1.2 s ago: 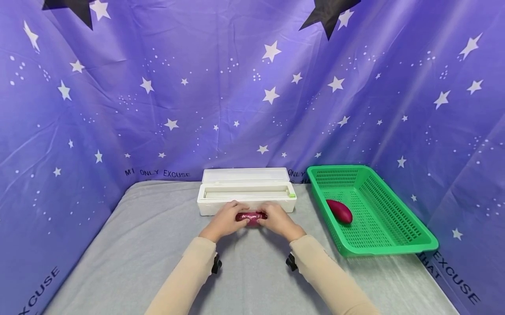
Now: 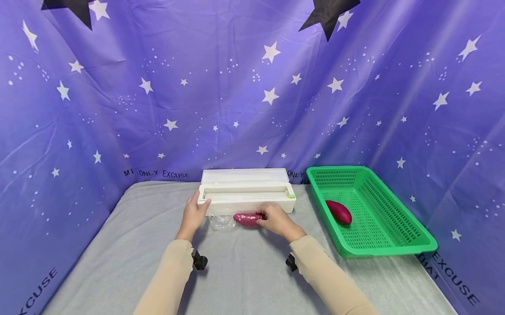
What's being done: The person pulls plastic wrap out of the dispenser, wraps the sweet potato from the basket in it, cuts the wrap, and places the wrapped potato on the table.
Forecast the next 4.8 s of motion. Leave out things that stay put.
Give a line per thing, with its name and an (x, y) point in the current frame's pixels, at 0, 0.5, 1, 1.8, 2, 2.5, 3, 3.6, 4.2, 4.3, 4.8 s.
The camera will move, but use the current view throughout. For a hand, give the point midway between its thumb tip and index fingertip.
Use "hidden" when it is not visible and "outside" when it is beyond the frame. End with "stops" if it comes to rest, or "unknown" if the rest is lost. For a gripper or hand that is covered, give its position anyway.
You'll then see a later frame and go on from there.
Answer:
green cutter slider: (291, 196) (291, 196) (291, 196) (291, 197) (290, 197) (287, 196) (282, 197) (278, 197) (276, 197) stops
right hand: (260, 219) (261, 217) (278, 194) (291, 197) (290, 198) (289, 198) (287, 198) (284, 197) (280, 196) stops

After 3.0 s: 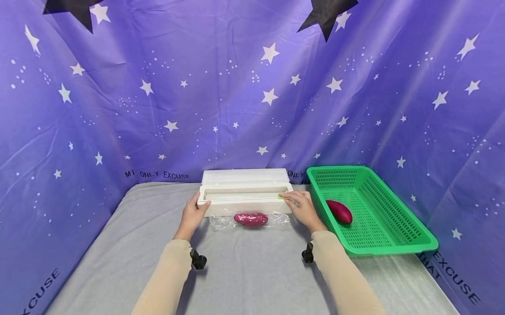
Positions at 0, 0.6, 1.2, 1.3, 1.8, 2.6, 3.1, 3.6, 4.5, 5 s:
green cutter slider: (282, 197) (278, 197) (276, 197) (276, 197) (274, 197) (271, 197) (266, 197) (263, 197) (254, 197) (248, 198)
right hand: (287, 199) (284, 197) (281, 196) (280, 197) (278, 197) (276, 199) (273, 199) (267, 197) (257, 198) (251, 198)

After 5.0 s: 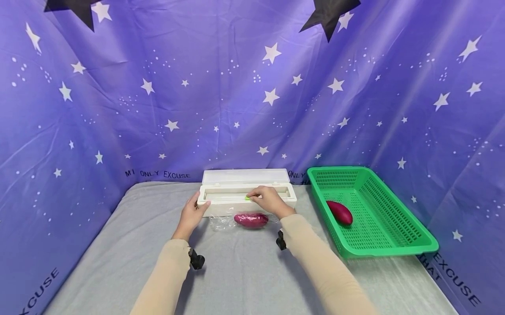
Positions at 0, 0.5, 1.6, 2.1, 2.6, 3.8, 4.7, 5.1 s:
green cutter slider: (249, 198) (239, 198) (223, 200) (213, 201) (207, 200) (201, 200) stops
left hand: (205, 197) (206, 197) (205, 197) (206, 197) (206, 197) (205, 197) (230, 205) (245, 217)
right hand: (252, 198) (242, 199) (227, 199) (217, 200) (211, 200) (209, 192) (244, 201) (258, 211)

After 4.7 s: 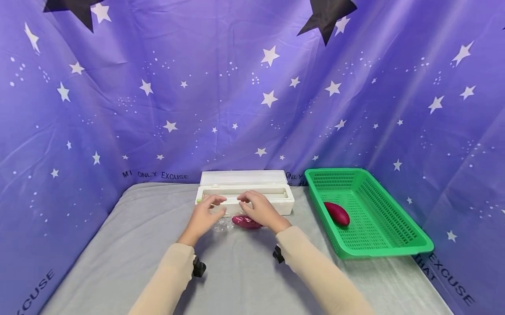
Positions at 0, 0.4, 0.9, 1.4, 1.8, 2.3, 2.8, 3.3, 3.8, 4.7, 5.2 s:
purple sweet potato in plastic wrap: (248, 221) (249, 222) (249, 221) (249, 223) (249, 223) (248, 226) (247, 229) (249, 235) (253, 245) stops
left hand: (228, 205) (243, 218) (242, 224) (243, 225) (242, 225) (242, 226) (242, 228) (244, 237) (245, 249) (251, 246) (253, 252)
right hand: (242, 202) (256, 212) (260, 222) (261, 223) (261, 225) (260, 227) (260, 229) (262, 235) (266, 245) stops

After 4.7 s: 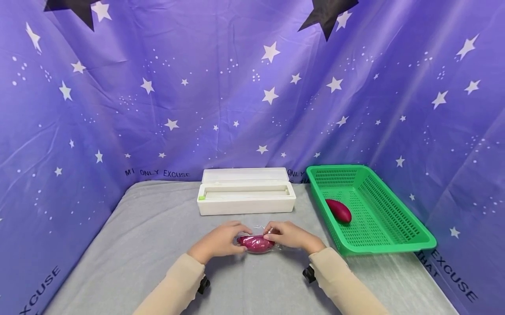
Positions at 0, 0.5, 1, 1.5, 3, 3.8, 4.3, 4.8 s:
purple sweet potato in plastic wrap: (256, 243) (257, 244) (257, 241) (256, 236) (255, 228) (259, 233) (260, 239) (261, 239)
left hand: (252, 243) (254, 249) (255, 245) (255, 242) (252, 224) (253, 235) (256, 238) (259, 254)
right hand: (268, 238) (268, 239) (269, 234) (264, 241) (263, 224) (262, 230) (263, 237) (264, 237)

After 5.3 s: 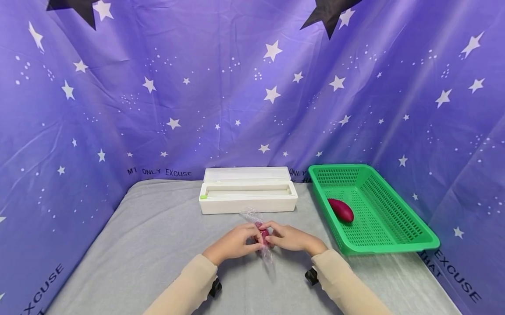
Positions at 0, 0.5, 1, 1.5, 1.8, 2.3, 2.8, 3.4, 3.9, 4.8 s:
left hand: (266, 248) (265, 245) (265, 244) (266, 246) (265, 242) (264, 237) (265, 233) (265, 231) (257, 227) (261, 223)
right hand: (267, 235) (268, 248) (265, 242) (266, 238) (266, 237) (269, 230) (270, 230) (271, 228) (267, 232) (267, 232)

